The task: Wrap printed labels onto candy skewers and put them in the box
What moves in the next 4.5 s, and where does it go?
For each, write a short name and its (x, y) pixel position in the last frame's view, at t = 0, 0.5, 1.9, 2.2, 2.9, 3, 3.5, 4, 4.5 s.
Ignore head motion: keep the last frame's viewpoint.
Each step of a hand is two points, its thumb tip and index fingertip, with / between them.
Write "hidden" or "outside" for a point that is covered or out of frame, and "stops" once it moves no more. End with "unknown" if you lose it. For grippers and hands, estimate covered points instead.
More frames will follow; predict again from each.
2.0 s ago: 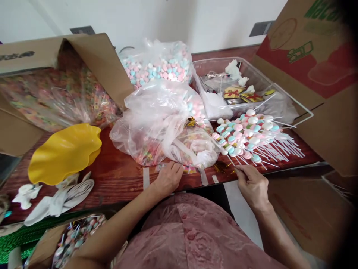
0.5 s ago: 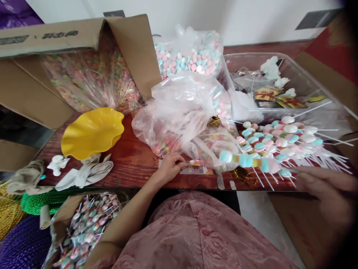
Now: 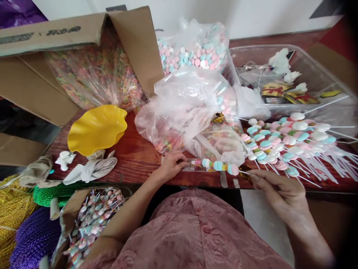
pink, blue and white candy skewer: (221, 167) (210, 172) (199, 175) (199, 179) (192, 175) (193, 175) (195, 170) (187, 179) (203, 165)
clear printed candy wrapper: (191, 163) (191, 164) (194, 176) (197, 179) (192, 175) (193, 175) (199, 168) (193, 176) (204, 164)
left hand: (189, 163)/(185, 165) (190, 166)/(188, 169) (205, 193)/(209, 173) (211, 198)/(218, 163) (203, 190)/(201, 178) (202, 189)/(200, 178) (200, 177)/(204, 166) (195, 169)/(196, 167) (205, 160)/(204, 164)
right hand: (252, 178)/(248, 175) (239, 185)/(231, 179) (224, 175)/(220, 180) (214, 175)/(212, 182) (201, 171)/(203, 179) (199, 172)/(202, 181) (207, 163)/(207, 169) unknown

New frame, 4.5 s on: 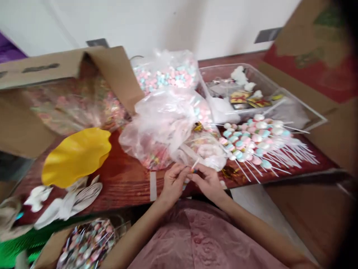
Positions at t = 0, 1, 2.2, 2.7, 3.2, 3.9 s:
pink, blue and white candy skewer: (189, 174) (194, 193) (202, 173) (172, 181) (175, 185) (173, 193)
clear printed candy wrapper: (189, 173) (194, 193) (204, 172) (173, 179) (176, 183) (175, 192)
gold twist tie: hidden hidden hidden (190, 166) (177, 165) (183, 176)
left hand: (189, 169)/(190, 173) (197, 196)/(192, 202) (205, 178)/(208, 180) (181, 167)/(181, 173) (181, 168)/(181, 176) (189, 182)/(187, 188)
right hand: (190, 173)/(191, 174) (197, 190)/(198, 195) (216, 172)/(212, 175) (198, 170)/(194, 171) (184, 169)/(174, 165) (189, 181)/(191, 184)

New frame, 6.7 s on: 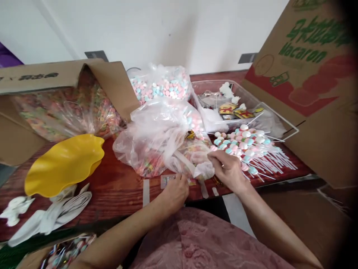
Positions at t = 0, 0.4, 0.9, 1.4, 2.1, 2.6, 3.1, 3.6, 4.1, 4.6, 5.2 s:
white and yellow candy skewer: hidden hidden hidden hidden (206, 190) (205, 190) (205, 190) (203, 179) (198, 186) (197, 184) (189, 188)
clear printed candy wrapper: (169, 181) (169, 181) (169, 181) (169, 181) (177, 192) (175, 188) (171, 191) (165, 186) (167, 187) (171, 191) (167, 197)
left hand: (183, 191)/(185, 188) (183, 194)/(183, 189) (176, 187)/(178, 186) (176, 189)/(176, 190) (177, 191)/(177, 192) (173, 189)/(174, 190) (170, 189)/(167, 194) (173, 185)/(168, 190) (176, 185)/(172, 190) (179, 190)/(177, 192) (197, 206)/(188, 196)
right hand: (212, 161)/(207, 161) (217, 136)/(217, 137) (216, 132)/(217, 133) unknown

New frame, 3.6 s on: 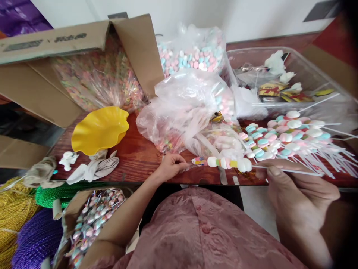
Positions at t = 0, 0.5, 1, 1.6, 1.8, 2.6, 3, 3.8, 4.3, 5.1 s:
white and yellow candy skewer: (229, 164) (223, 169) (220, 167) (210, 170) (209, 166) (208, 164) (205, 163) (204, 155) (200, 160) (203, 157)
clear printed candy wrapper: (195, 162) (198, 163) (207, 168) (200, 173) (199, 167) (203, 167) (204, 161) (195, 154) (195, 160) (199, 159)
left hand: (191, 165)/(186, 168) (195, 165)/(190, 169) (198, 170)/(196, 172) (216, 188)/(206, 177) (214, 181)/(203, 170) (213, 184)/(206, 167) (211, 175)/(209, 162) (196, 164)/(192, 157) (205, 170)/(198, 163) (202, 169)/(196, 164)
right hand: (266, 169)/(271, 165) (256, 179)/(257, 175) (251, 168)/(251, 165) (229, 165)/(229, 166) (229, 158)/(231, 162) (225, 158)/(226, 162) (213, 159)/(215, 165) (223, 146)/(225, 151) (209, 152)/(212, 159) (217, 146)/(220, 155)

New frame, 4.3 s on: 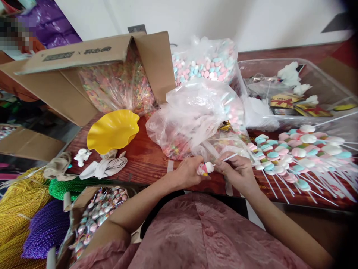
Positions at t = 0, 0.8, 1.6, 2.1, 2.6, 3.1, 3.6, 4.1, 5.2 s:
white and yellow candy skewer: (206, 168) (209, 166) (201, 177) (205, 170) (199, 170) (208, 178) (203, 185) (181, 176) (199, 192)
clear printed candy wrapper: (202, 170) (205, 167) (201, 177) (205, 170) (200, 168) (208, 178) (203, 185) (181, 176) (199, 192)
left hand: (210, 179)/(203, 171) (207, 178)/(201, 172) (214, 198)/(206, 183) (221, 182)/(219, 171) (205, 159)/(201, 163) (210, 163)/(212, 167) (212, 169)/(210, 173) (208, 186)/(205, 190) (212, 178)/(208, 181)
right hand: (216, 162)/(218, 168) (224, 157)/(226, 166) (208, 170)/(207, 174) (213, 160)/(212, 168) (210, 154)/(208, 155) (212, 163)/(210, 165) (217, 163)/(213, 154) (215, 183)/(213, 187) (259, 188)/(254, 189)

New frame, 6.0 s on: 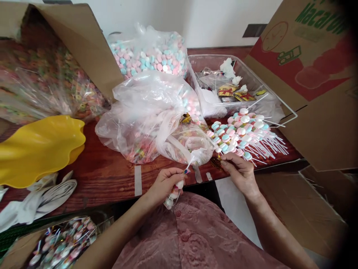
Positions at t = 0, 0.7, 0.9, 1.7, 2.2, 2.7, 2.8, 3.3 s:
white and yellow candy skewer: (175, 193) (174, 192) (173, 187) (159, 208) (161, 196) (161, 148) (155, 144) (147, 175)
clear printed candy wrapper: (175, 193) (174, 192) (173, 187) (159, 208) (161, 196) (161, 148) (155, 146) (147, 175)
gold twist tie: (219, 158) (179, 168) (180, 169) (185, 198) (179, 203) (168, 155) (160, 169) hidden
left hand: (188, 174)/(186, 178) (186, 173)/(181, 181) (184, 170)/(179, 179) (183, 216)/(182, 213) (167, 202)/(168, 200) (178, 177)/(175, 174) (159, 149)/(163, 144) (148, 168)/(157, 159)
right hand: (223, 162)/(220, 163) (189, 175)/(179, 169) (190, 174)/(190, 170) (192, 211)/(185, 211) (184, 200)/(181, 205) (170, 157)/(172, 165) (164, 161)/(166, 168) (161, 158)/(153, 159)

